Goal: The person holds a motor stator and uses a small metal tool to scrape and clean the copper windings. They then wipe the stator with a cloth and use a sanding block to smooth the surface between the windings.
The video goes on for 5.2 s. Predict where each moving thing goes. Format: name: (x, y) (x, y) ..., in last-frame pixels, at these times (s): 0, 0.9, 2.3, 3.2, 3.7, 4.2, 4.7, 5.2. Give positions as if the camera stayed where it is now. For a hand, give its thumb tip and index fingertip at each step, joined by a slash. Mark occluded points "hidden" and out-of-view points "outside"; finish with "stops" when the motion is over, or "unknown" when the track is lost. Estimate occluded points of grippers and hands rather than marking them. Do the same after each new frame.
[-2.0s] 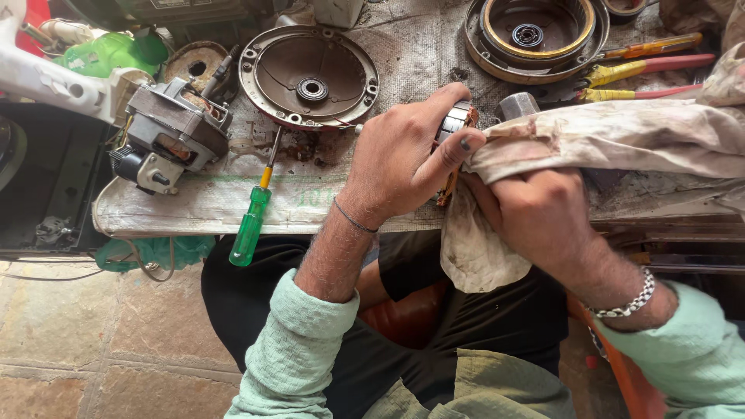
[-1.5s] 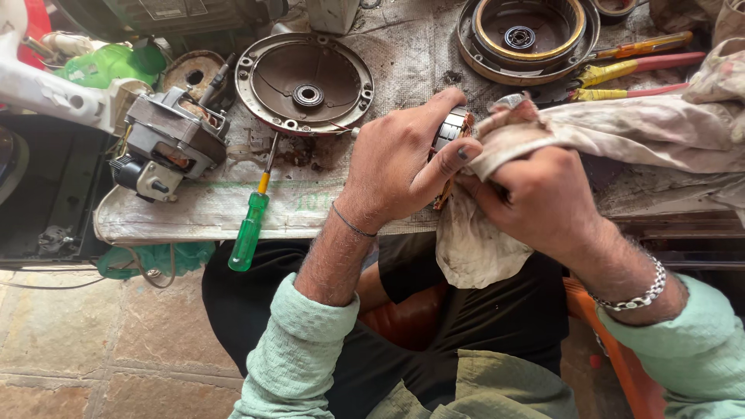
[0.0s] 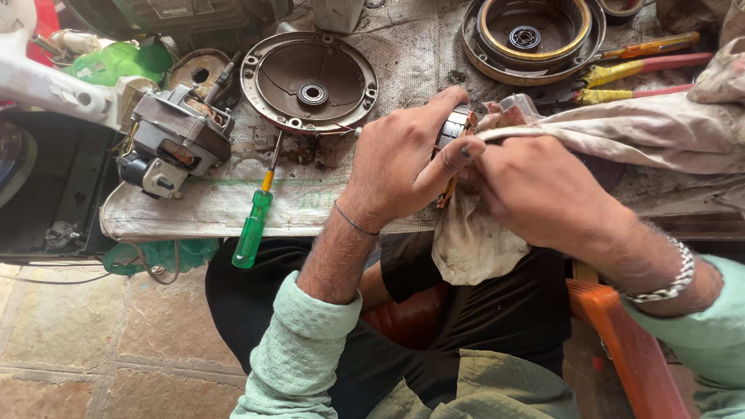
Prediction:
motor stator with copper windings: (453, 147) (450, 150) (451, 153) (451, 151) (443, 152) (434, 152) stops
stained beige cloth: (588, 130) (710, 74) (666, 111) stops
folded reddish-brown sandpaper: (605, 172) (605, 172) (605, 172) (605, 148) (559, 144) (542, 167) (575, 110) (581, 96)
steel club hammer: (521, 109) (521, 109) (521, 109) (521, 109) (521, 109) (521, 109) (521, 109) (550, 127)
left hand: (477, 145)/(459, 89) (466, 146)/(465, 94) (470, 181)/(463, 103) (473, 166)/(464, 96) (482, 224)/(444, 87) (458, 221)/(443, 85) stops
right hand: (472, 177)/(487, 169) (610, 92)/(628, 71) (463, 179)/(470, 155) (599, 146)/(614, 103) (565, 158)/(574, 91) (559, 165)/(584, 173) (560, 146)/(564, 122) (541, 155)/(574, 101)

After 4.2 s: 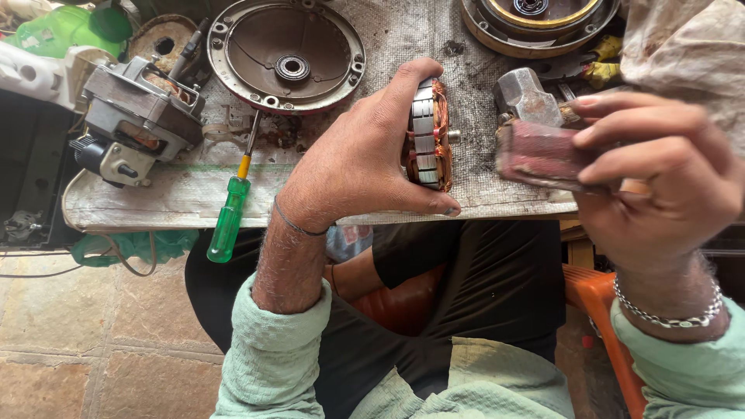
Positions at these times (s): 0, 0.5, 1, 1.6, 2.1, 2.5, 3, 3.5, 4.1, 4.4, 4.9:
motor stator with copper windings: (428, 135) (433, 137) (430, 138) (437, 141) (448, 147) (441, 145) (437, 146) (440, 148) (443, 151) (445, 154) (449, 155)
folded reddish-brown sandpaper: (549, 156) (590, 88) (596, 72) (492, 135) (504, 146) (498, 155) (525, 137) (496, 148) (486, 165) stops
steel club hammer: (531, 109) (531, 109) (557, 108) stops
left hand: (453, 211)/(439, 59) (458, 209)/(442, 58) (458, 208)/(438, 62) (468, 214)/(441, 72) (462, 211)/(447, 76) (455, 207)/(447, 77) (453, 213)/(451, 80) (454, 214)/(454, 79) (451, 205)/(460, 83) stops
right hand: (564, 150)/(592, 159) (565, 128)/(571, 102) (543, 137)/(582, 78) (473, 147)/(477, 110) (484, 130)/(481, 127) (490, 179)/(482, 120) (522, 132)/(508, 117) (498, 136)/(495, 143) (480, 162)/(487, 167) (488, 159)/(485, 167) (494, 157)/(489, 165)

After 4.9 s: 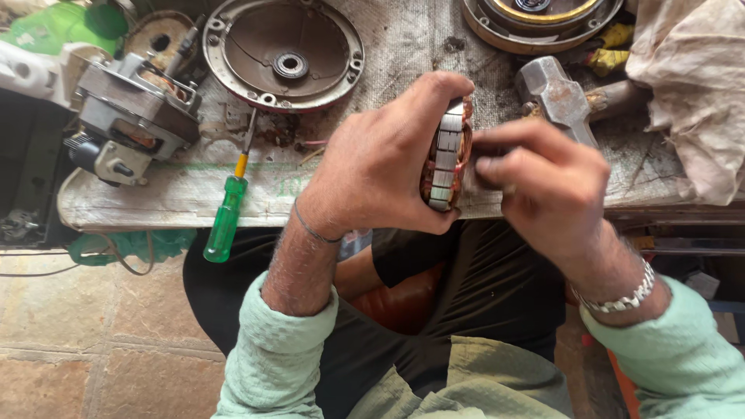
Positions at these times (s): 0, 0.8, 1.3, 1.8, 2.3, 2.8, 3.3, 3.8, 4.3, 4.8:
motor stator with copper windings: (448, 154) (439, 147) (439, 147) (439, 147) (439, 148) (434, 145) (421, 139) stops
folded reddish-brown sandpaper: (487, 165) (524, 137) (510, 140) (534, 139) (530, 149) (529, 131) (527, 127) (522, 125) (530, 141) (529, 188)
left hand: (447, 206)/(463, 84) (449, 206)/(459, 82) (450, 208)/(457, 80) (449, 208)/(456, 79) (450, 208)/(455, 77) (450, 209)/(451, 75) (448, 201)/(444, 92) (490, 154)/(479, 134) (482, 218)/(489, 132) (467, 188)/(491, 116)
right hand: (493, 156)/(489, 163) (520, 147)/(534, 87) (515, 157)/(533, 90) (523, 149)/(529, 102) (529, 148)/(529, 114) (518, 160)/(534, 99) (515, 165)/(532, 113) (532, 142)/(519, 121) (555, 133)/(562, 114) (589, 238)/(575, 213)

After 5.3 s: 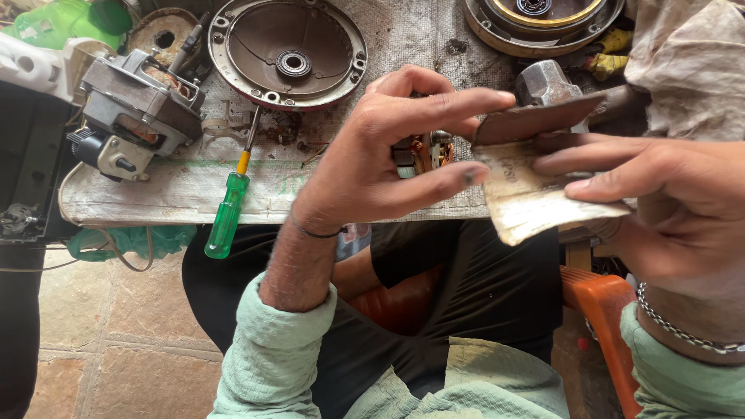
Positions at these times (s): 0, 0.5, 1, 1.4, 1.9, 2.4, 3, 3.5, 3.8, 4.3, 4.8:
motor stator with copper windings: (424, 145) (427, 147) (430, 158) (432, 159) (431, 157) (428, 151) (432, 148) (429, 146) (431, 139) (435, 137) (457, 147)
folded reddish-brown sandpaper: (541, 165) (517, 173) (512, 142) (514, 142) (512, 133) (538, 137) (509, 145) (516, 148) (549, 138) (510, 155) (492, 149)
left hand: (469, 175)/(496, 105) (486, 188)/(497, 90) (478, 134)/(492, 87) (474, 130)/(494, 100) (468, 119)/(494, 87) (501, 194)/(526, 128) (483, 169)/(485, 135) (492, 151)/(485, 139) (477, 192)/(483, 84) (463, 219)/(443, 62) (458, 205)/(460, 78)
right hand: (571, 215)/(570, 187) (553, 242)/(554, 219) (538, 188)/(555, 171) (536, 151)/(559, 134) (534, 183)/(537, 135) (538, 132)/(589, 91) (536, 164)/(547, 116) (606, 133)/(507, 142) (621, 102)/(542, 139) (501, 142)/(498, 113) (488, 125)/(484, 124)

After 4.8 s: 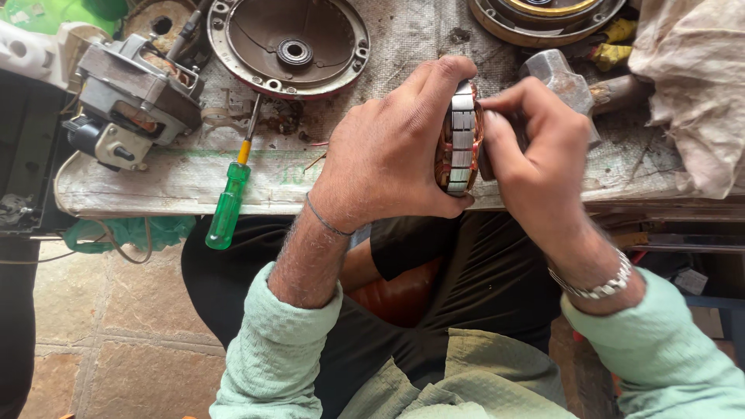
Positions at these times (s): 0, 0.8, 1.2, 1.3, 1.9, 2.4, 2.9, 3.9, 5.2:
motor stator with copper windings: (460, 137) (453, 140) (457, 149) (458, 146) (453, 149) (455, 152) stops
folded reddish-brown sandpaper: (494, 140) (489, 135) (495, 152) (497, 141) (479, 156) (478, 157) (484, 142) (482, 158) (487, 141)
left hand: (460, 196)/(464, 67) (452, 198)/(464, 76) (454, 199)/(464, 81) (455, 200)/(465, 78) (458, 199)/(465, 80) stops
right hand: (490, 116)/(486, 114) (481, 114)/(478, 117) (478, 118)/(474, 120) (481, 118)/(477, 118) (493, 123)/(487, 132) (497, 121)/(488, 133) (490, 116)/(486, 127) (491, 116)/(488, 123) (487, 124)/(484, 134)

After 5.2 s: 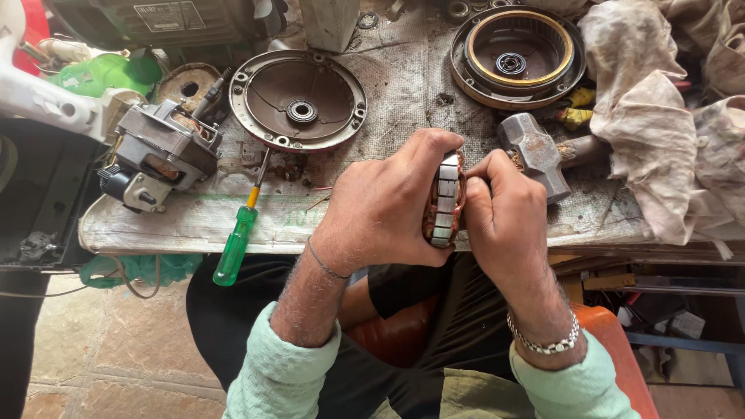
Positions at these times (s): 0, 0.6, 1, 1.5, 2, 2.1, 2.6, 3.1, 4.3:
motor stator with copper windings: (446, 197) (440, 196) (431, 190) (428, 189) (423, 188) (421, 187) (421, 184) (421, 184) (435, 187)
left hand: (446, 243)/(451, 139) (444, 243)/(450, 136) (440, 241)/(443, 133) (437, 240)/(437, 130) (433, 240)/(431, 129) (434, 240)/(432, 128) (434, 238)/(429, 127) (433, 235)/(428, 127) (439, 238)/(434, 126)
right hand: (472, 172)/(470, 180) (469, 177)/(467, 176) (458, 195)/(474, 163) (456, 191)/(471, 163) (444, 187)/(460, 151) (443, 189)/(460, 153) (446, 189)/(450, 172) (445, 177)/(448, 165) (452, 172)/(453, 164)

